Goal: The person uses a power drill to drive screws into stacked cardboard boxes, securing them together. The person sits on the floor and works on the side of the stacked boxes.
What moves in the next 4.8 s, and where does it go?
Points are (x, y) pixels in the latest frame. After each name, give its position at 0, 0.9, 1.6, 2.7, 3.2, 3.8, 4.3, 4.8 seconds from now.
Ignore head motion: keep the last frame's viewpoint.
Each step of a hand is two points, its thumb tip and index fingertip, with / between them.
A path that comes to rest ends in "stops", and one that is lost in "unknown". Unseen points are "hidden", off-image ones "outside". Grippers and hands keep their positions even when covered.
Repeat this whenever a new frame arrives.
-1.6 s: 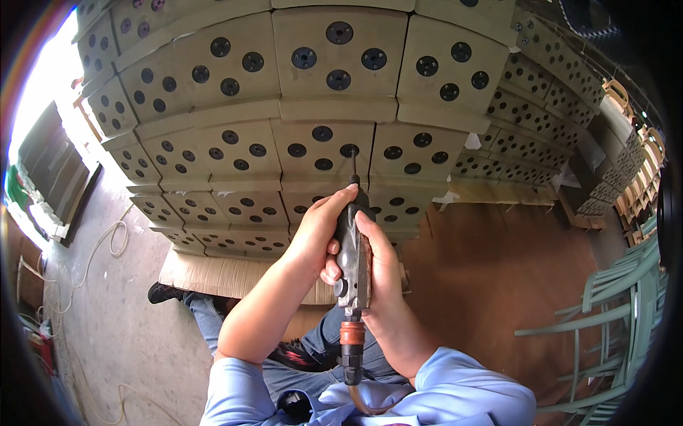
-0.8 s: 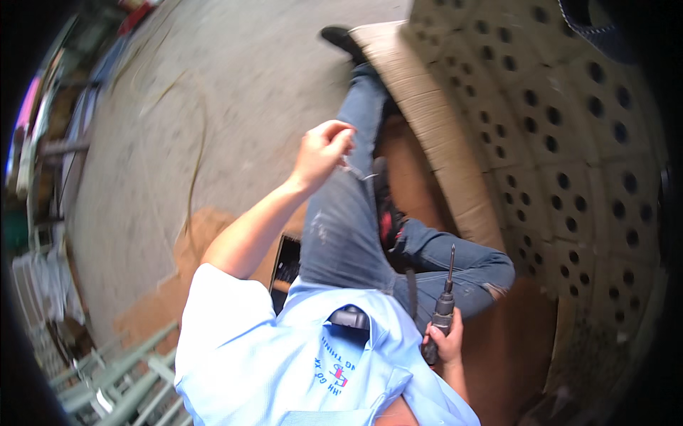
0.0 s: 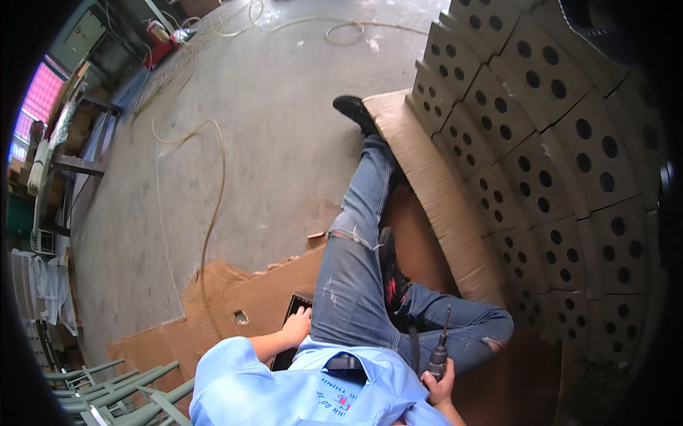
grey pneumatic screwdriver: (438, 360) (436, 361) (436, 361) (434, 367) (428, 354) (422, 351) (403, 329) (416, 335)
handful of small black screws: hidden hidden hidden (378, 255) (416, 260) (391, 244) (384, 255) (371, 274)
left hand: (311, 330)/(312, 322) (311, 319)/(309, 311) (306, 314)/(306, 307) (382, 244)/(382, 247) (418, 253)/(431, 246) (397, 223)/(398, 240) (392, 241)/(403, 240) (389, 256)/(389, 265)
right hand: (425, 372)/(437, 360) (423, 372)/(436, 356) (423, 372)/(435, 358) (424, 373)/(434, 360) (417, 365)/(428, 342) (413, 355)/(418, 346) (392, 327)/(398, 327) (407, 338)/(413, 331)

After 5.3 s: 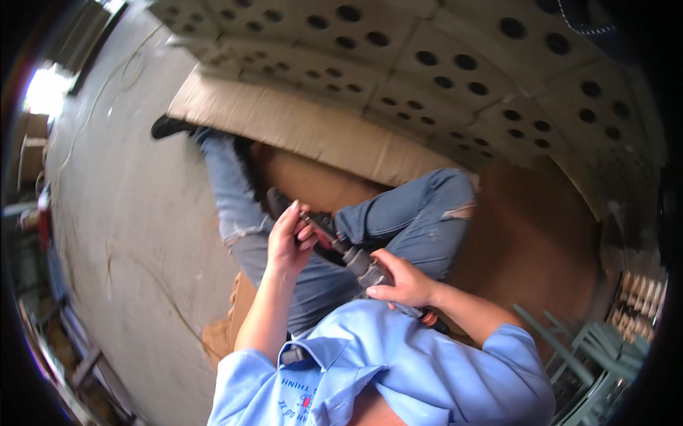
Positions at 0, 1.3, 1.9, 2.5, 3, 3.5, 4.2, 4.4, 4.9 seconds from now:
grey pneumatic screwdriver: (374, 277) (570, 271) (578, 252) (583, 223) (540, 263) (466, 266) (484, 257) (479, 275) (453, 289)
handful of small black screws: (298, 229) (555, 127) hidden hidden (493, 130) (407, 175) (400, 207) (432, 217) (417, 203)
left hand: (289, 206)/(304, 210) (574, 94)/(581, 111) (574, 83)/(578, 98) (566, 101)/(566, 118) (507, 107)/(512, 110) (414, 150)/(425, 160) (412, 185)/(417, 197) (444, 191)/(452, 210) (425, 164)/(430, 179)
right hand: (368, 295)/(366, 270) (591, 259)/(566, 259) (602, 235)/(582, 226) (605, 203)/(590, 195) (558, 256)/(529, 251) (463, 256)/(468, 252) (484, 251)/(487, 244) (476, 283)/(479, 253) (446, 308)/(450, 267)

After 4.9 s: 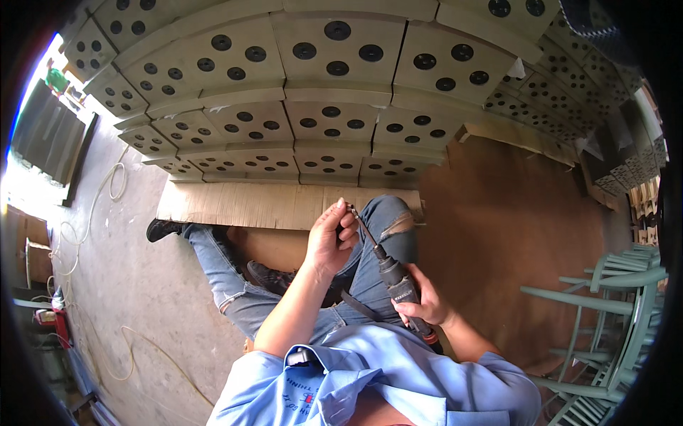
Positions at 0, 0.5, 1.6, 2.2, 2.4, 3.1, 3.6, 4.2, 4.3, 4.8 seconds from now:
grey pneumatic screwdriver: (401, 290) (401, 294) (449, 215) (446, 205) (447, 205) (447, 206) (447, 204) (431, 205) (430, 205) (423, 196)
handful of small black screws: (340, 231) (331, 222) (413, 99) (416, 95) (416, 95) (417, 94) (418, 93) hidden hidden hidden
left hand: (335, 200)/(344, 210) (336, 198)/(334, 211) (419, 70)/(433, 81) stops
right hand: (398, 307)/(393, 273) (397, 312)/(391, 278) (476, 181)/(440, 196) (470, 175)/(435, 190) (471, 177)/(433, 192) (469, 173)/(435, 187) (472, 171)/(435, 185) (463, 159)/(424, 172) (461, 160)/(423, 172) (449, 158)/(412, 167)

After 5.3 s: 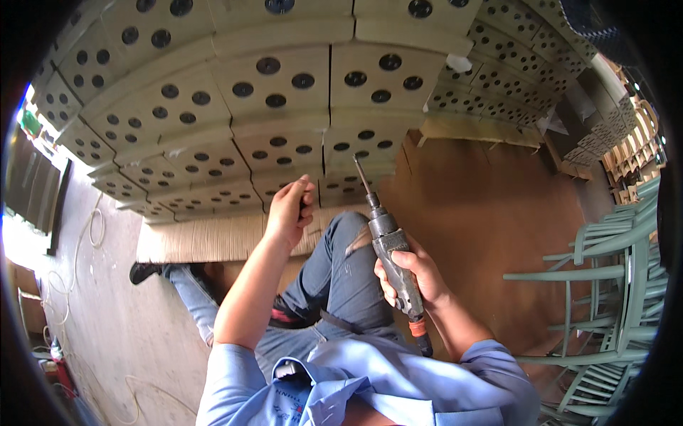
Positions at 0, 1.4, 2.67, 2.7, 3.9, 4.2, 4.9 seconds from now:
grey pneumatic screwdriver: (394, 261) (360, 292) (449, 228) (448, 222) (438, 205) (434, 196) (441, 194)
handful of small black screws: (302, 204) (274, 232) (402, 130) (401, 126) hidden hidden (373, 174)
left hand: (307, 182)/(310, 189) (281, 205)/(291, 204) (407, 99)/(419, 108) (406, 97)/(419, 106) (423, 113)/(433, 137) (417, 108)/(432, 135) (372, 156)/(381, 156)
right hand: (395, 254)/(381, 245) (356, 307)/(346, 274) (465, 203)/(430, 209) (463, 198)/(428, 205) (458, 168)/(425, 178) (451, 156)/(421, 167) (454, 156)/(426, 176)

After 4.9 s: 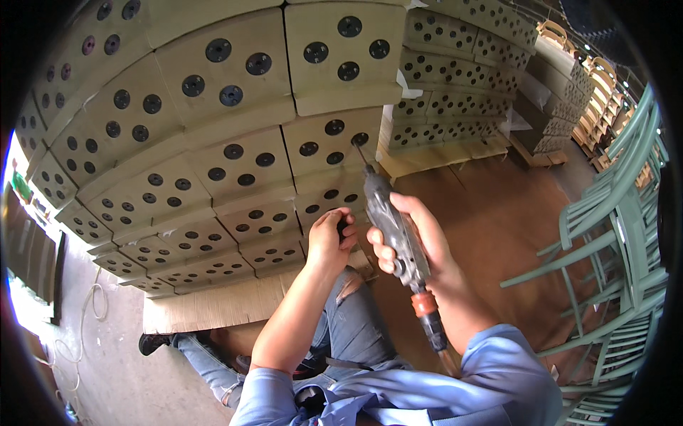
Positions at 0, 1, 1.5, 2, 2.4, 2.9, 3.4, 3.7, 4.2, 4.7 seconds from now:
grey pneumatic screwdriver: (395, 234) (376, 305) (397, 299) (421, 257) (417, 246) (413, 237) (407, 229) (407, 226) (401, 234) (399, 238)
handful of small black screws: (341, 228) (303, 224) (330, 207) (370, 171) (365, 175) (359, 195) (354, 213) (351, 223) (326, 247) (329, 254)
left hand: (337, 212)/(345, 210) (288, 201)/(308, 205) (324, 180)/(339, 193) (367, 150)/(379, 151) (362, 155)/(372, 155) (371, 170)/(385, 179) (364, 170)/(380, 177) (346, 205)/(352, 208) (324, 235)/(326, 231) (327, 238)/(328, 237)
right hand: (399, 199)/(378, 223) (374, 313)/(358, 283) (401, 294)/(379, 284) (429, 228)/(398, 241) (422, 217)/(399, 235) (416, 207)/(396, 224) (408, 197)/(390, 213) (407, 194)/(389, 212) (400, 208)/(388, 229) (398, 211)/(382, 227)

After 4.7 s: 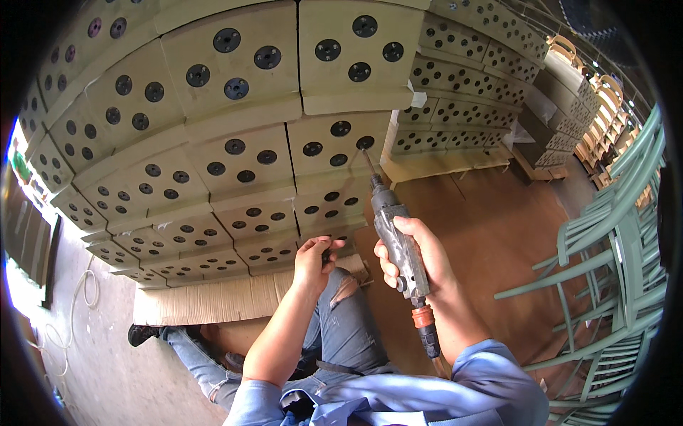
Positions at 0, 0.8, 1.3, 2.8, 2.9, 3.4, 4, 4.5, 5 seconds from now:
grey pneumatic screwdriver: (400, 245) (396, 240) (364, 308) (353, 276) (352, 275) (347, 274) (348, 272) (344, 267) (342, 260)
handful of small black screws: (327, 256) (320, 256) (286, 232) (315, 179) (314, 179) (312, 184) hidden hidden hidden
left hand: (325, 239)/(327, 238) (315, 236)/(318, 239) (275, 208)/(280, 216) (310, 157)/(320, 159) (310, 156)/(320, 158) (306, 162)/(318, 166) (313, 180)/(331, 188) (310, 179)/(328, 187) (306, 185)/(320, 187)
right hand: (401, 218)/(383, 233) (401, 209)/(380, 223) (357, 308)/(345, 289) (364, 243)/(331, 266) (364, 243)/(330, 268) (357, 239)/(330, 263) (349, 236)/(323, 256) (344, 232)/(320, 251) (341, 226)/(319, 244)

